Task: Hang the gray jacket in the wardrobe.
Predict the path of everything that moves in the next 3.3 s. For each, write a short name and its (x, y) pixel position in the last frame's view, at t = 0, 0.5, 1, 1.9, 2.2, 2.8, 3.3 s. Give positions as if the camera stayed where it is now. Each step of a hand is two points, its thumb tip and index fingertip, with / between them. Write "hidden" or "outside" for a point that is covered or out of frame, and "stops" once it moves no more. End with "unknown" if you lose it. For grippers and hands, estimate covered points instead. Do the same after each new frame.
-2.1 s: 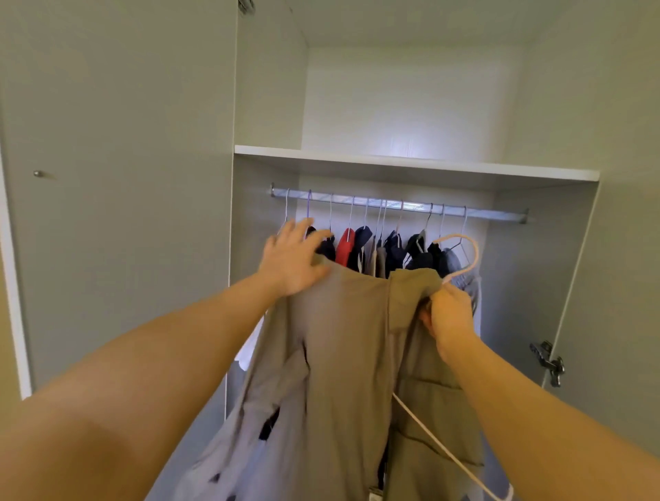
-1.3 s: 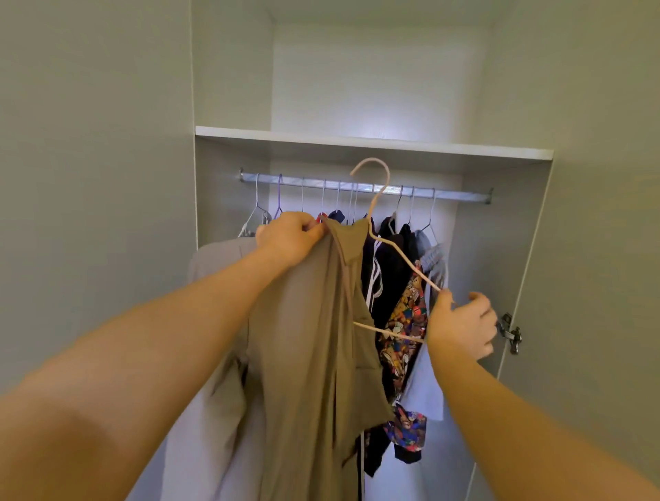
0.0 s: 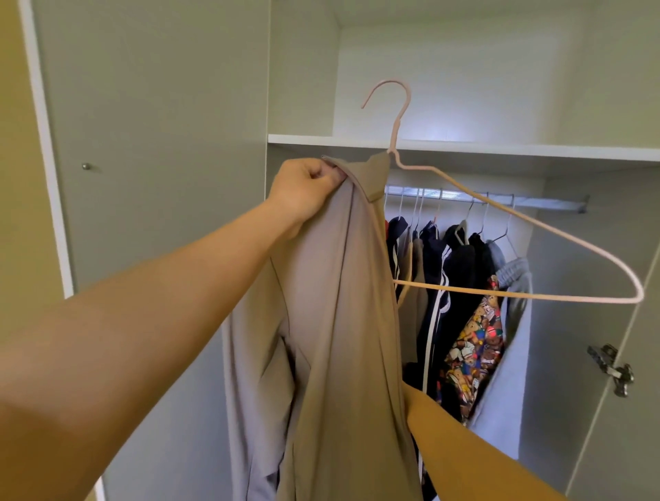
gray jacket: (325, 346) (310, 340) (298, 374) (322, 394) (350, 390) (383, 405) (393, 409)
pink clothes hanger: (402, 168) (394, 173) (339, 238) (380, 293) (378, 278) (416, 285) (424, 280)
left hand: (342, 169)/(339, 187) (331, 180)/(329, 193) (274, 224)/(269, 234) (328, 283)/(322, 295) (322, 282)/(319, 293) (341, 278)/(338, 281) (372, 287)/(367, 273)

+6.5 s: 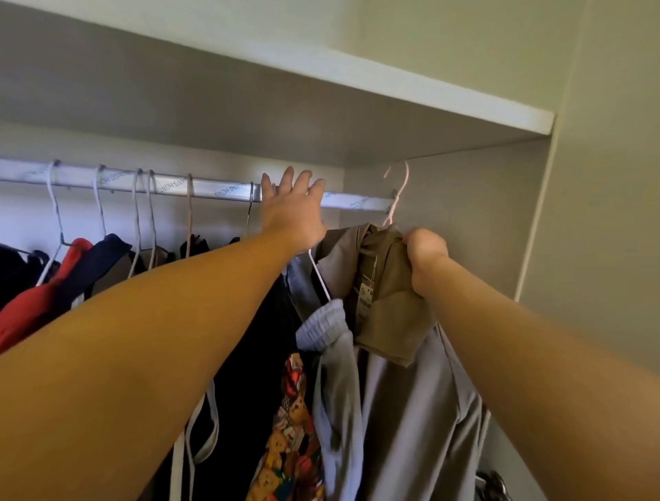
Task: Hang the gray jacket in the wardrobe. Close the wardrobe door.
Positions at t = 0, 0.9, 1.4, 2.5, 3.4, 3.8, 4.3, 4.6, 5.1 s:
gray jacket: (412, 372) (385, 345) (373, 357) outside stops
pink clothes hanger: (389, 221) (359, 238) stops
left hand: (316, 214)/(319, 176) (305, 219)/(306, 180) (320, 240)/(311, 209) (284, 410)/(283, 364) unknown
right hand: (396, 236)/(388, 243) (369, 252)/(363, 262) (367, 267)/(361, 275) (390, 438)/(378, 448) unknown

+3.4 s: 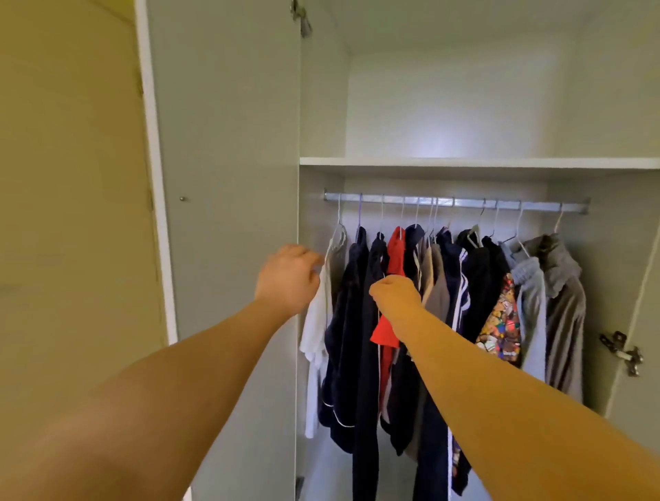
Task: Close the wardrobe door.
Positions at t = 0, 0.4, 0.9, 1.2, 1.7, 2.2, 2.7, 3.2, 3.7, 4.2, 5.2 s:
white wardrobe door with black knob: (232, 248) (220, 245) (254, 249) (332, 253) (369, 238) (369, 236) (366, 233) stops
white wardrobe door with black knob: (641, 382) (641, 382) (641, 382) (641, 382) (641, 382) (641, 382) (641, 382) (641, 382) outside outside (544, 222)
left hand: (308, 264)/(318, 256) (189, 260)/(159, 212) (265, 266)/(249, 236) (376, 277)/(362, 235) (402, 284)/(411, 249) (404, 280)/(415, 247) (417, 288)/(424, 253) (583, 309)/(579, 289) outside (624, 275)/(636, 256) (418, 237)/(416, 205)
right hand: (375, 292)/(373, 299) (297, 293)/(289, 293) (310, 306)/(303, 308) (381, 297)/(377, 304) (432, 270)/(431, 282) (431, 262)/(429, 271) (460, 289)/(459, 293) (655, 328)/(638, 326) outside outside (468, 200)/(471, 206)

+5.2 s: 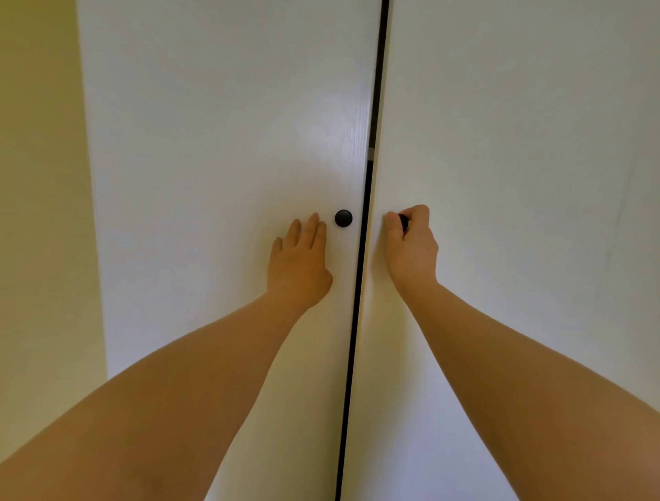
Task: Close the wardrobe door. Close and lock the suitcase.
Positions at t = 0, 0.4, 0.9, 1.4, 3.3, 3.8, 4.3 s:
white wardrobe door with black knob: (500, 248) (475, 255) (474, 269) (474, 269) hidden hidden hidden
left hand: (322, 264)/(318, 215) (319, 273)/(322, 220) (305, 308)/(313, 258) (240, 397)/(242, 347) unknown
right hand: (395, 211)/(398, 221) (387, 212)/(392, 216) (360, 289)/(369, 270) (279, 385)/(268, 381) outside outside outside

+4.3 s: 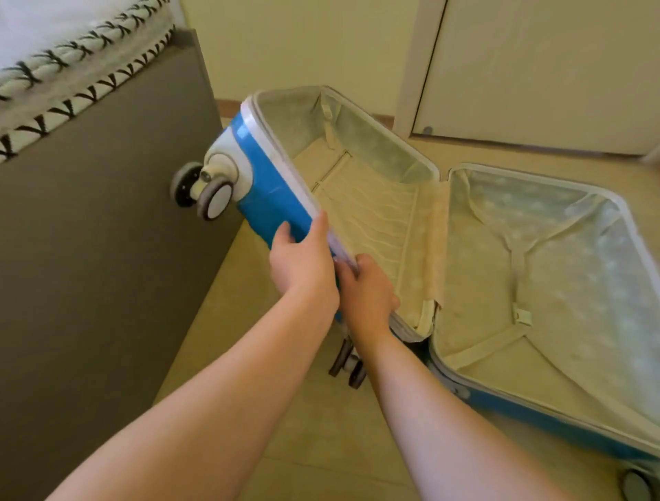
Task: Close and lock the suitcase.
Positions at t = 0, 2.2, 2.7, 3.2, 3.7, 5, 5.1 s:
blue hard-shell suitcase: (433, 258) (609, 284) (516, 264) (528, 272) (549, 284) (495, 256) (486, 247)
left hand: (315, 214)/(281, 215) (430, 353)/(423, 358) (351, 299)/(343, 315) (354, 312)/(358, 325) (372, 321)/(367, 339) (417, 328)/(419, 328) (385, 313)/(388, 314)
right hand: (340, 252)/(347, 276) (560, 359)/(533, 375) (448, 349)/(428, 357) (548, 424)/(635, 447) (595, 424)/(612, 434) (553, 400)/(544, 366) (521, 381)/(511, 353)

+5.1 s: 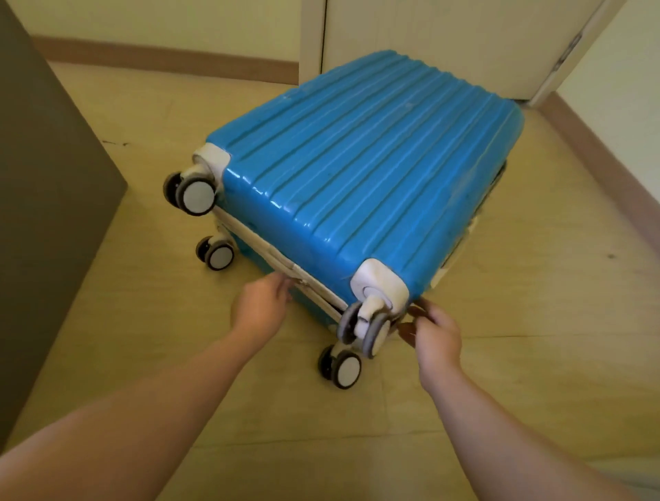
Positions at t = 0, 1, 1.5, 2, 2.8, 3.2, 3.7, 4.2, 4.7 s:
blue hard-shell suitcase: (366, 191) (334, 180) (334, 176) (337, 171) (335, 166) (325, 165) (323, 175) (322, 175) (314, 186)
left hand: (280, 276)/(287, 277) (223, 269)/(235, 274) (230, 321)/(226, 334) (193, 292)/(203, 302) (183, 282)/(196, 278) (182, 285)/(191, 295) (230, 322)/(229, 326) (235, 294)/(232, 296) (190, 275)/(192, 281)
right hand: (414, 320)/(407, 296) (368, 264)/(348, 268) (357, 246)/(330, 272) (336, 256)/(293, 272) (344, 251)/(330, 253) (351, 227)/(323, 247) (344, 246)/(315, 261) (355, 297)/(359, 305) (291, 287)/(288, 290)

